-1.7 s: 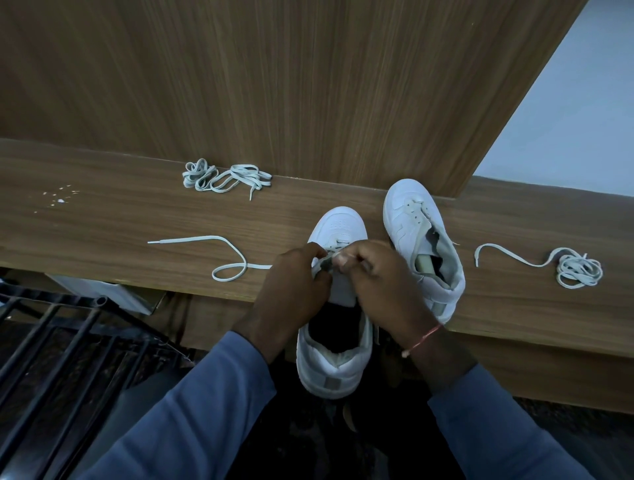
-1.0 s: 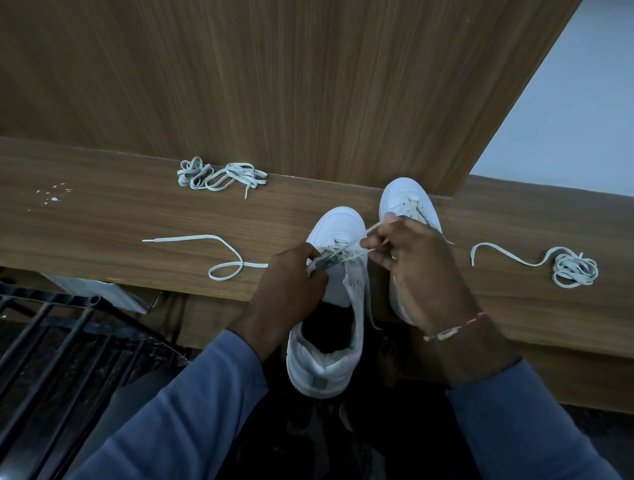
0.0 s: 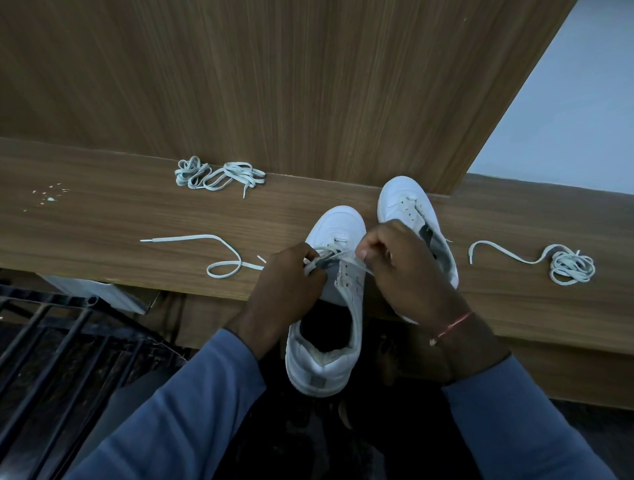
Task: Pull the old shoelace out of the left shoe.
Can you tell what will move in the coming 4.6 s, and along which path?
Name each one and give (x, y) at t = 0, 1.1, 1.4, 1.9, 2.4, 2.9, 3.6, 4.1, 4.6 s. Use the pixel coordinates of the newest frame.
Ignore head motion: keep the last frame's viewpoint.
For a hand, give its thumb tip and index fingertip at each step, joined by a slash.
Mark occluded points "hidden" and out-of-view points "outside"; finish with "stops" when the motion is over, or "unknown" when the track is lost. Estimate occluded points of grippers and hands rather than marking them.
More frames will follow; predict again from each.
off-white shoelace: (347, 257) (340, 252) (335, 253) (338, 249) (334, 250) (332, 253) (332, 246) (329, 244) (340, 235)
left hand: (316, 267)/(319, 263) (322, 267)/(335, 236) (323, 265)/(323, 242) (322, 267)/(322, 232) (324, 265)/(325, 237) (317, 268)/(327, 243) (314, 273)/(323, 256) (318, 273)/(330, 254) (316, 273)/(327, 253)
right hand: (364, 246)/(358, 254) (360, 252)/(349, 251) (347, 254)/(347, 264) (360, 235)/(359, 241) (346, 253)/(350, 264) (346, 251)/(352, 261) (366, 192)/(358, 205) (368, 193)/(358, 193) (366, 191)/(363, 183)

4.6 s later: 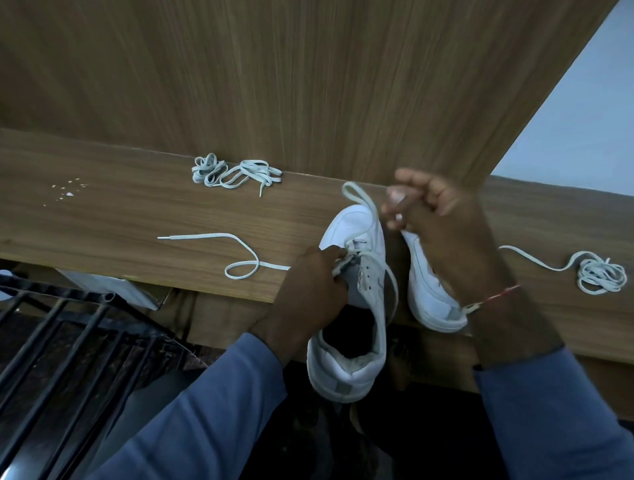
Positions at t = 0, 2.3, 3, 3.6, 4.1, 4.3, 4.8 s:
white sneaker: (351, 303) (365, 302) stops
off-white shoelace: (365, 238) (391, 218) (352, 243) (350, 249) (333, 253) (340, 251) (367, 254)
left hand: (336, 275)/(347, 255) (350, 278)/(363, 260) (345, 231)/(299, 205) (359, 252)/(362, 226) (319, 235)/(322, 217) (334, 269)/(343, 242) (360, 259)/(358, 266)
right hand: (393, 192)/(390, 184) (400, 211)/(397, 210) (384, 257)/(369, 237) (375, 259)/(368, 238) (365, 252)/(346, 237) (350, 252)/(349, 250) (383, 239)/(374, 240)

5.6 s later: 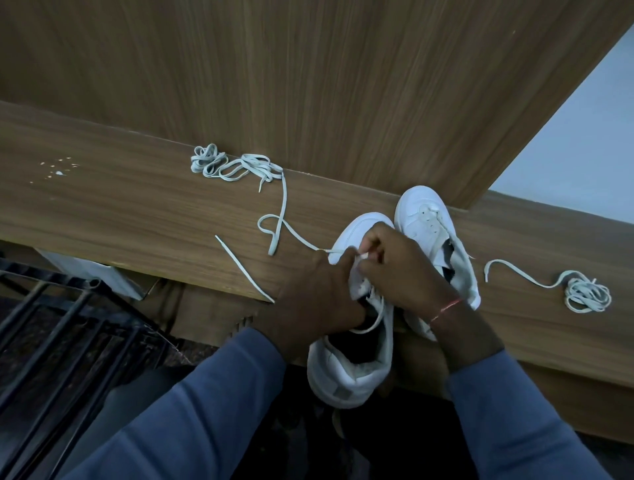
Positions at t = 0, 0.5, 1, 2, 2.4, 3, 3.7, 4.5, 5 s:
white sneaker: (355, 310) (353, 320) (357, 322) (353, 323) (349, 319) (343, 319) (326, 304) stops
off-white shoelace: (359, 257) (360, 264) (364, 265) (358, 266) (385, 248) (391, 231) (332, 253) (395, 264) (418, 268)
left hand: (367, 305)/(358, 248) (353, 298)/(339, 245) (351, 292)/(349, 260) (363, 282)/(350, 259) (338, 274)/(333, 271) (329, 279)/(318, 276) (323, 270)/(325, 239) (387, 249)/(388, 249) (378, 280)/(395, 284)
right hand: (367, 260)/(362, 254) (364, 272)/(358, 264) (424, 230)/(413, 220) (371, 265)/(352, 250) (453, 216)/(447, 215) (453, 203)/(433, 207) (340, 252)/(326, 240) (406, 277)/(408, 259) (441, 223)/(418, 235)

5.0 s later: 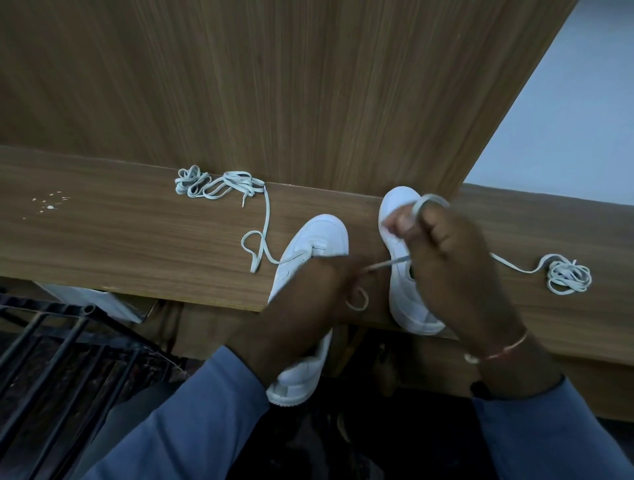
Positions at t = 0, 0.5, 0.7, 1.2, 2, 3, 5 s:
off-white shoelace: (384, 264) (361, 258) (309, 276) (329, 257) (371, 200) (346, 234) (520, 273)
left hand: (351, 280)/(367, 282) (328, 252)/(353, 250) (302, 223)/(314, 228) (321, 281)/(331, 281) (337, 270)/(341, 278) (325, 306)/(323, 277) unknown
right hand: (400, 220)/(380, 233) (365, 213)/(363, 255) (299, 310)/(317, 359) (344, 243)/(354, 314) (337, 203)/(335, 224) (321, 228)/(323, 255) (536, 239)/(521, 285)

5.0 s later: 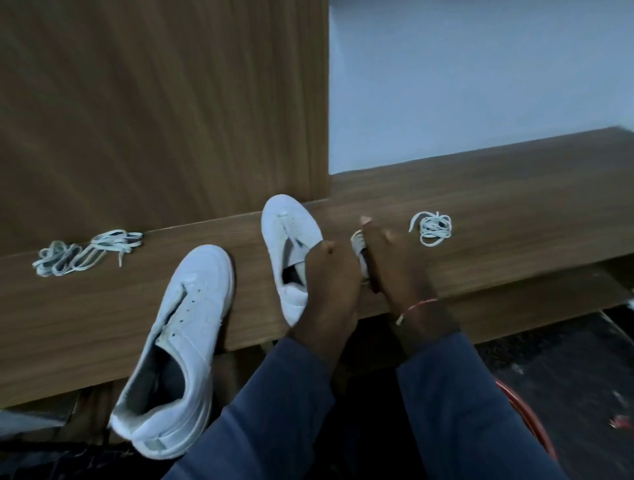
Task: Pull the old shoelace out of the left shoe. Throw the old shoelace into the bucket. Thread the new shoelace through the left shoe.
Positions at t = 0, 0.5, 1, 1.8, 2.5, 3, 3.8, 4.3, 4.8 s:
off-white shoelace: (360, 247) (377, 252) (390, 255) (371, 272) (485, 314) (479, 408) (432, 448) (471, 467) hidden
off-white shoelace: (433, 228) (433, 228) (433, 217) hidden hidden (504, 415) (485, 450) (473, 472) hidden

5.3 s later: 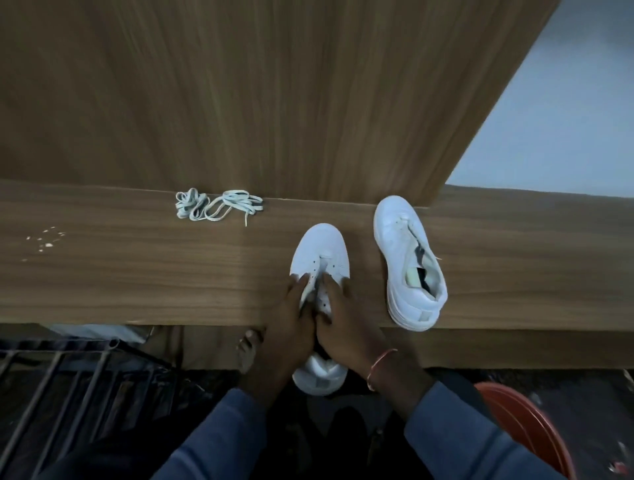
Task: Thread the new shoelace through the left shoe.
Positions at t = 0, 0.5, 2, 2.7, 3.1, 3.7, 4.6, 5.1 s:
white sneaker: (320, 302) (324, 266) (331, 279) (331, 279) (331, 279) (332, 283) (332, 322) (334, 319)
white shoelace: (236, 203) (236, 203) (318, 264) (236, 253) (231, 255) stops
left hand: (306, 299)/(307, 275) (317, 249)/(314, 239) (380, 283)/(365, 283) (329, 235)/(330, 232) (309, 238)/(310, 246) (305, 251)/(306, 266) (301, 277)/(299, 284) (304, 270)/(296, 280)
right hand: (316, 308)/(319, 267) (322, 255)/(317, 246) (400, 216)/(392, 218) (328, 240)/(315, 253) (311, 253)/(297, 264) (318, 263)/(325, 244) (325, 286)/(305, 275) (317, 270)/(312, 272)

